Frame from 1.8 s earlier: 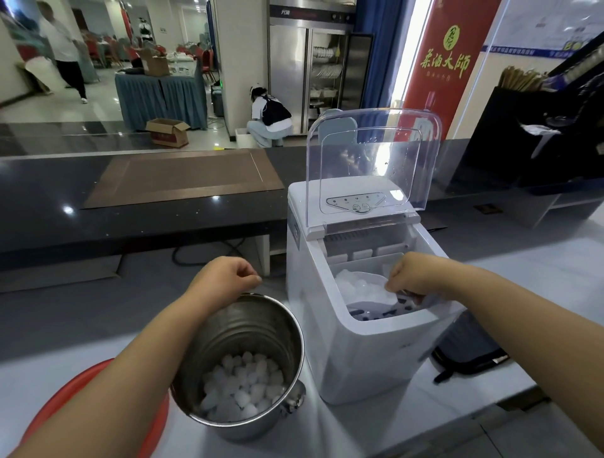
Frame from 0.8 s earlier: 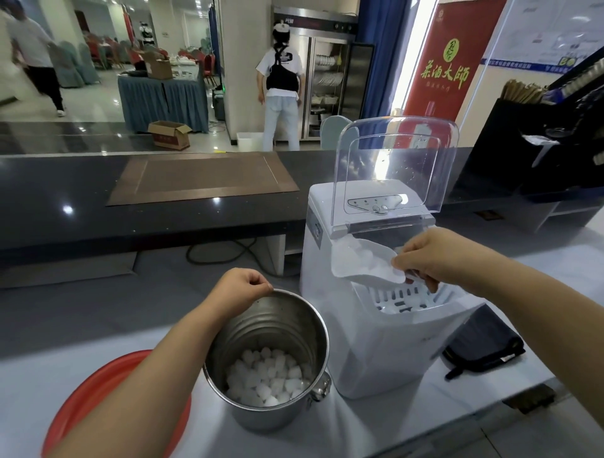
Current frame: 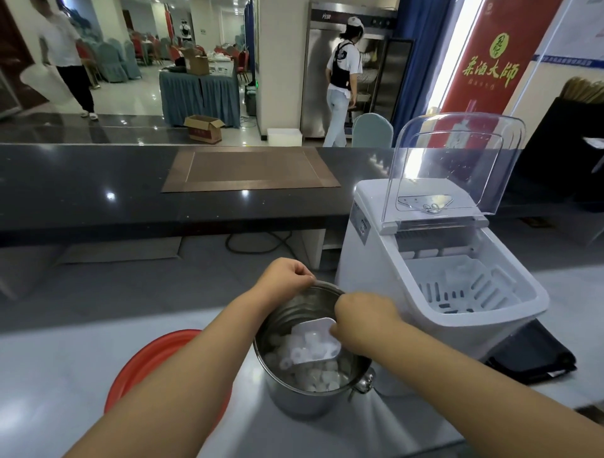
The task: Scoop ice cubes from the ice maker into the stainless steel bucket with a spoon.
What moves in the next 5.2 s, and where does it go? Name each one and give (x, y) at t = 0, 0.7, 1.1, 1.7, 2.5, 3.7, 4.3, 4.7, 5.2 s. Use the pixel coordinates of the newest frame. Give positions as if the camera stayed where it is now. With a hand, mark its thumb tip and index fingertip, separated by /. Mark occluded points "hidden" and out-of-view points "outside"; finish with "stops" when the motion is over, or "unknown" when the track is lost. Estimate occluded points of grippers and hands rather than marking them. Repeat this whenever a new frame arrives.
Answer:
white plastic ice scoop: (315, 340) (364, 285) (467, 253) (490, 281) (461, 296) (436, 291) (439, 253) (364, 281) (338, 315)
right hand: (336, 318)/(340, 317) (389, 276)/(404, 290) (493, 247)/(508, 264) (509, 258)/(494, 248) (476, 275)/(484, 272) (454, 291)/(470, 295) (463, 260)/(470, 273) (392, 281)/(397, 302) (365, 297)/(373, 302)

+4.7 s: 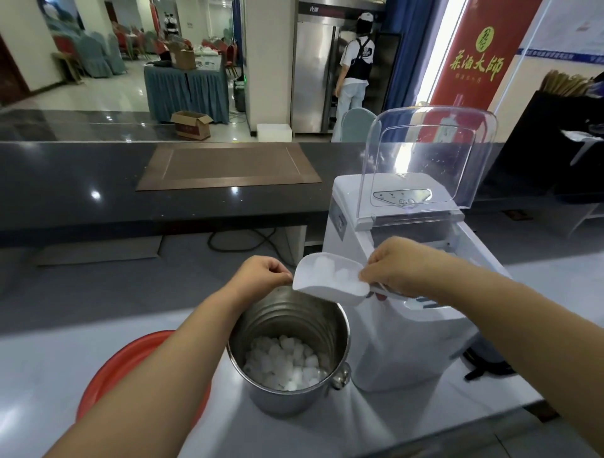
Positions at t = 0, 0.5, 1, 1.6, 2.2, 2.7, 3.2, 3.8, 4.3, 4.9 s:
white plastic ice scoop: (333, 279) (308, 314) (343, 280) (447, 272) (456, 282) (454, 289) (465, 283) (441, 298) (410, 307) (413, 296)
left hand: (292, 279)/(291, 282) (290, 278)/(289, 281) (291, 277)/(290, 282) (291, 276)/(292, 282) (291, 276)/(293, 280) (293, 274)/(296, 279) (319, 272)/(325, 273) (333, 282)/(342, 277) (332, 280)/(340, 278) (331, 281)/(334, 285)
right hand: (362, 278)/(366, 299) (336, 294)/(342, 300) (375, 273)/(385, 291) (474, 251)/(486, 264) (459, 259)/(453, 252) (453, 271)/(464, 267) (455, 245)/(441, 246) (448, 277)/(458, 275) (422, 299)/(443, 301) (432, 286)/(450, 289)

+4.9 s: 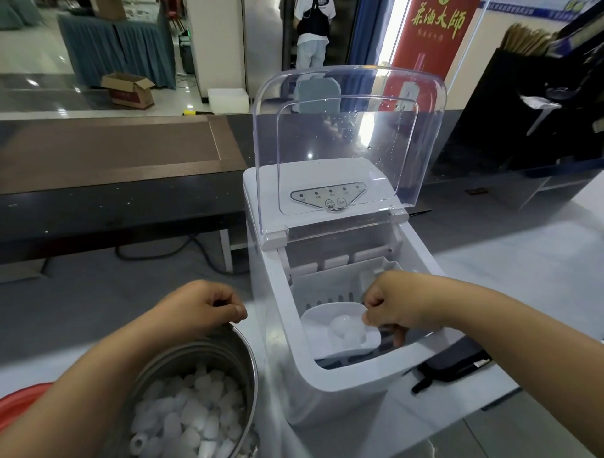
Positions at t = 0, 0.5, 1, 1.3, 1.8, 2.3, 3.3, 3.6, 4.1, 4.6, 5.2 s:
white plastic ice scoop: (343, 330) (326, 276) (250, 344) (249, 331) (349, 273) (366, 308) (340, 342) (341, 304) (315, 282) (222, 354) (198, 373)
left hand: (242, 312)/(244, 320) (170, 310)/(177, 315) (115, 341)/(125, 340) (131, 333)/(138, 332) (219, 300)/(223, 302) (231, 304)/(231, 311) (230, 302)/(234, 309) (228, 301)/(233, 309) (172, 299)/(181, 306) (78, 339)/(85, 348) (43, 366)/(51, 375)
right hand: (367, 314)/(387, 323) (338, 272)/(359, 295) (237, 338)/(271, 350) (246, 337)/(270, 365) (361, 275)/(385, 300) (381, 272)/(385, 279) (355, 319)/(388, 320) (357, 293)/(383, 312) (326, 283)/(349, 311) (210, 350)/(238, 365) (181, 375)/(192, 391)

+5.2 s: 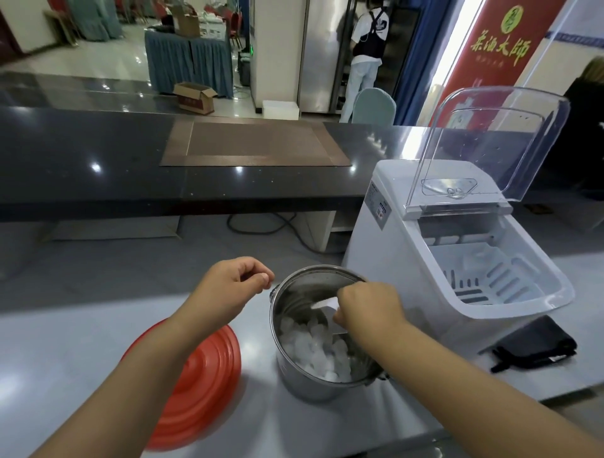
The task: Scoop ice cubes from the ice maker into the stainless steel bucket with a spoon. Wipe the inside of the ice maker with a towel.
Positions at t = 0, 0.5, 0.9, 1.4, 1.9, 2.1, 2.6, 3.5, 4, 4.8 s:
white plastic ice scoop: (329, 314) (315, 331) (329, 335) stops
yellow and dark gray towel: (534, 343) (534, 343) (534, 343) (534, 343) (534, 343) (534, 343) (552, 330) outside outside outside
left hand: (262, 277)/(272, 281) (281, 270)/(295, 276) (349, 273)/(362, 278) (546, 324)/(565, 333) outside/(603, 377) (560, 365)/(550, 347) (531, 345)/(522, 347) outside outside outside
right hand: (339, 304)/(354, 312) (323, 341)/(314, 328) (379, 323)/(369, 315) (545, 352)/(535, 350) outside outside (603, 366)/(601, 364) outside outside outside

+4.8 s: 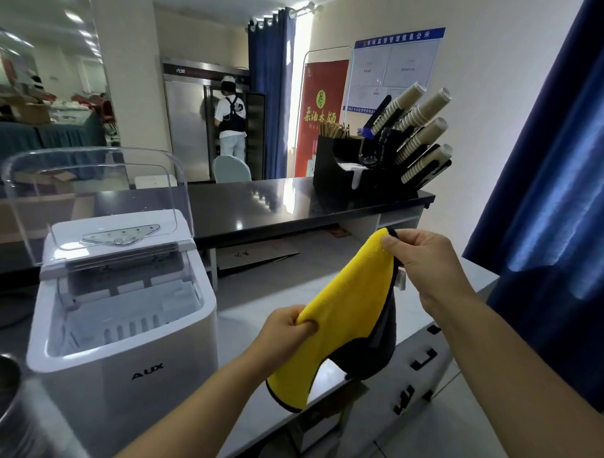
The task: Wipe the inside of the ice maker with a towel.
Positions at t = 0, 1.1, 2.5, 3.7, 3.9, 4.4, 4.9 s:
yellow and dark gray towel: (347, 316) (329, 313) (267, 271) (144, 183) (112, 178) (11, 195) (65, 180)
left hand: (318, 322)/(318, 329) (297, 279)/(301, 291) (257, 243)/(259, 240) outside/(61, 171) (1, 147)/(64, 171) (8, 154)/(67, 173) (1, 148)/(67, 167)
right hand: (385, 235)/(384, 230) (351, 291)/(355, 253) (284, 252)/(282, 249) (121, 182)/(141, 178) (92, 181)/(108, 171) outside/(22, 189) (66, 180)/(76, 161)

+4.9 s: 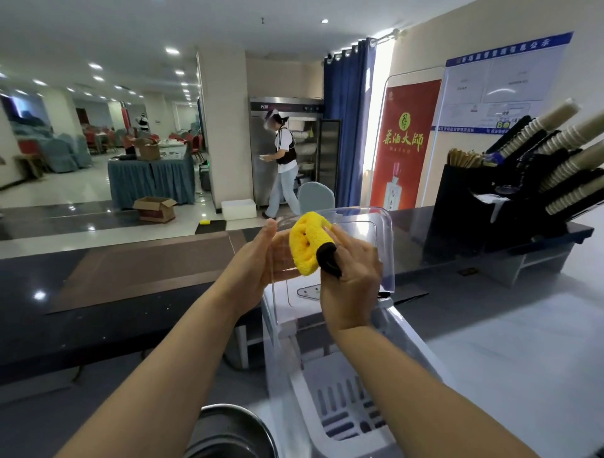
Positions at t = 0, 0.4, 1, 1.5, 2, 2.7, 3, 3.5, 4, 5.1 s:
yellow and dark gray towel: (313, 245) (353, 239) (308, 315) (381, 297) (301, 256) (297, 362) (320, 398) (418, 440) (479, 369) (376, 333)
left hand: (275, 219)/(307, 231) (271, 220)/(304, 232) (273, 219)/(305, 234) (271, 220)/(304, 234) (269, 220)/(300, 233) (263, 244)/(299, 253) (255, 265)/(299, 272) (270, 271)/(301, 281) stops
right hand: (319, 246)/(327, 228) (358, 250)/(362, 237) (320, 318)/(300, 307) (398, 311)/(388, 297) (311, 272)/(307, 239) (304, 362)/(288, 351) (329, 398)/(309, 398) (411, 419)/(382, 444) (480, 348)/(455, 369) (386, 324)/(353, 309)

